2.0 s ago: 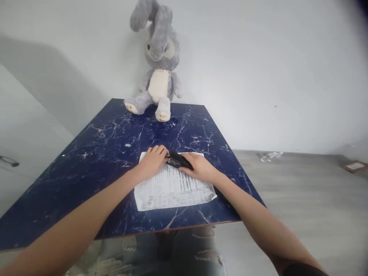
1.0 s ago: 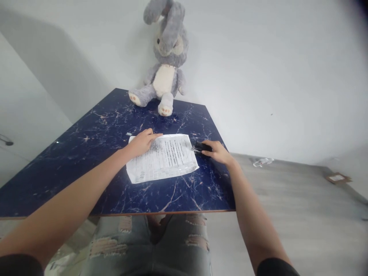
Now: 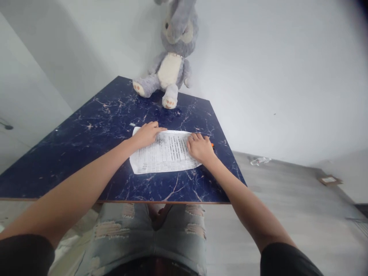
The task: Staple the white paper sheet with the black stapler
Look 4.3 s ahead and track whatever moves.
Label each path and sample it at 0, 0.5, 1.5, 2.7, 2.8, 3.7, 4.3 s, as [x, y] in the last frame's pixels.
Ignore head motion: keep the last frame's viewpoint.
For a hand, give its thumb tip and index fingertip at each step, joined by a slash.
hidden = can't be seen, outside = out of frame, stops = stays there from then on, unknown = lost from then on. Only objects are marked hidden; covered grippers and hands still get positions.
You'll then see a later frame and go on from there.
black stapler: [207, 145] [211, 137] [181, 142] [183, 146] [184, 146] [184, 146] [187, 144]
small silver staple strip: [132, 124] [132, 124] [132, 124] [132, 124] [132, 124] [153, 128] [168, 132]
left hand: [157, 132]/[167, 130] [164, 137]/[169, 134] [164, 119]/[170, 128] [166, 120]/[168, 119] [162, 121]/[165, 122] [141, 122]/[144, 122] [170, 132]/[172, 131]
right hand: [187, 142]/[188, 141] [211, 139]/[214, 139] [190, 143]/[183, 135] [184, 150]/[184, 146] [183, 151]/[184, 146] [184, 150]/[184, 145] [187, 146]/[187, 142]

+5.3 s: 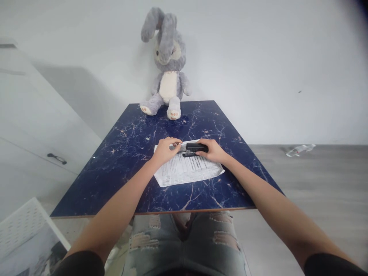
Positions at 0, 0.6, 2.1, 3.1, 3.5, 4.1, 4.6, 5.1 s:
black stapler: [195, 150] [196, 150] [196, 150] [197, 147] [218, 138] [212, 145] [204, 146] [204, 146]
left hand: [180, 145]/[184, 144] [182, 152]/[185, 152] [182, 153]/[184, 153] [183, 146]/[183, 144] [178, 146]/[179, 145] [174, 143]/[175, 141] [178, 144]/[179, 143] [174, 146]/[176, 144]
right hand: [197, 152]/[195, 147] [197, 153]/[196, 148] [197, 153]/[196, 148] [197, 152]/[198, 146] [217, 139]/[220, 137] [207, 150]/[205, 146] [200, 144]/[197, 144] [202, 141]/[198, 144]

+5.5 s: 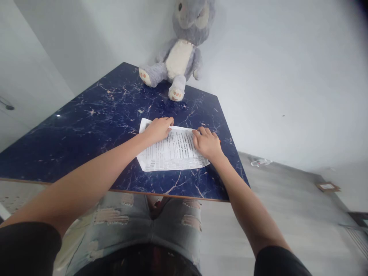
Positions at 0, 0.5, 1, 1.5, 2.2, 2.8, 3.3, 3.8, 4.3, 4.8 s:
black stapler: [205, 137] [211, 138] [187, 138] [188, 139] [188, 129] [190, 140] [186, 139] [190, 140] [186, 140] [186, 140]
left hand: [169, 129]/[172, 127] [174, 134]/[175, 131] [168, 126]/[176, 127] [172, 118]/[176, 124] [174, 124]/[176, 124] [190, 132]/[190, 122] [193, 141]/[191, 133] [185, 125]/[184, 120] [135, 115]/[141, 111] [167, 113]/[169, 113]
right hand: [193, 137]/[192, 134] [214, 141]/[213, 137] [188, 143]/[188, 136] [191, 143]/[188, 135] [200, 134]/[192, 127] [189, 142]/[193, 125] [189, 143]/[186, 136] [203, 132]/[205, 127] [208, 131]/[210, 130] [224, 122]/[218, 124]

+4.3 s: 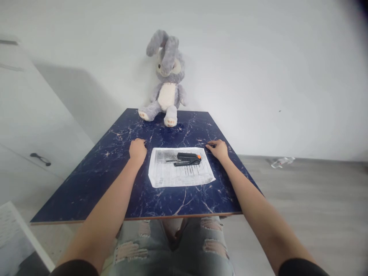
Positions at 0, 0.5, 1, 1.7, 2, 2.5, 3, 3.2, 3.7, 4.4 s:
black stapler: [187, 159] [187, 159] [186, 159] [187, 159] [187, 159] [188, 158] [188, 159] [190, 158] [186, 161] [212, 146]
left hand: [141, 147]/[146, 142] [165, 140]/[167, 139] [175, 157]/[176, 151] [176, 163]/[176, 161] [176, 164]/[176, 162] [172, 161]/[173, 157] [178, 159]/[179, 156] [179, 161]/[180, 156] [171, 150]/[173, 148] [166, 148]/[169, 151]
right hand: [207, 145]/[208, 143] [215, 135]/[212, 138] [188, 161]/[186, 155] [188, 162]/[187, 155] [188, 161]/[187, 155] [189, 159]/[188, 154] [189, 161]/[185, 155] [189, 160]/[186, 155] [188, 161]/[186, 157] [213, 147]/[213, 144]

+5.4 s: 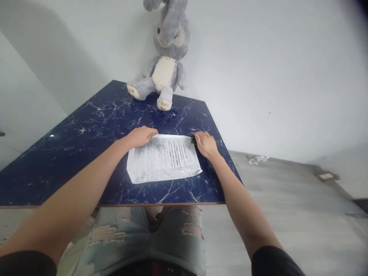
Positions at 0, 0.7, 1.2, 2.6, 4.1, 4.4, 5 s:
black stapler: [195, 140] [194, 140] [213, 129] [177, 146] [176, 146] [177, 145] [171, 137]
left hand: [152, 134]/[157, 137] [152, 135]/[156, 137] [162, 140]/[168, 140] [160, 123]/[168, 134] [159, 122]/[168, 134] [155, 119]/[168, 133] [156, 123]/[165, 128]
right hand: [196, 134]/[194, 139] [193, 137]/[192, 137] [210, 132]/[212, 127] [189, 147]/[180, 141] [188, 147]/[179, 141] [180, 152]/[177, 142] [180, 149]/[171, 145]

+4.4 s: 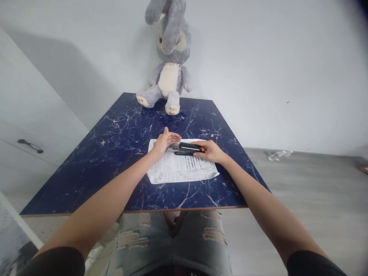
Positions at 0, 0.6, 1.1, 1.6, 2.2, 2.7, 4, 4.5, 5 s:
black stapler: [190, 149] [184, 142] [198, 136] [191, 148] [200, 151] [205, 153] stops
white printed paper sheet: [182, 163] [182, 163] [182, 163] [182, 163] [193, 165] [199, 167] stops
left hand: [167, 125]/[179, 137] [167, 128]/[176, 133] [159, 127]/[162, 127] [163, 128]/[164, 127] [168, 129]/[166, 124] [160, 124]/[158, 126] [145, 131]/[147, 129] stops
right hand: [194, 155]/[189, 145] [193, 153]/[185, 149] [200, 143]/[200, 134] [196, 155]/[193, 146] [206, 159]/[204, 150] stops

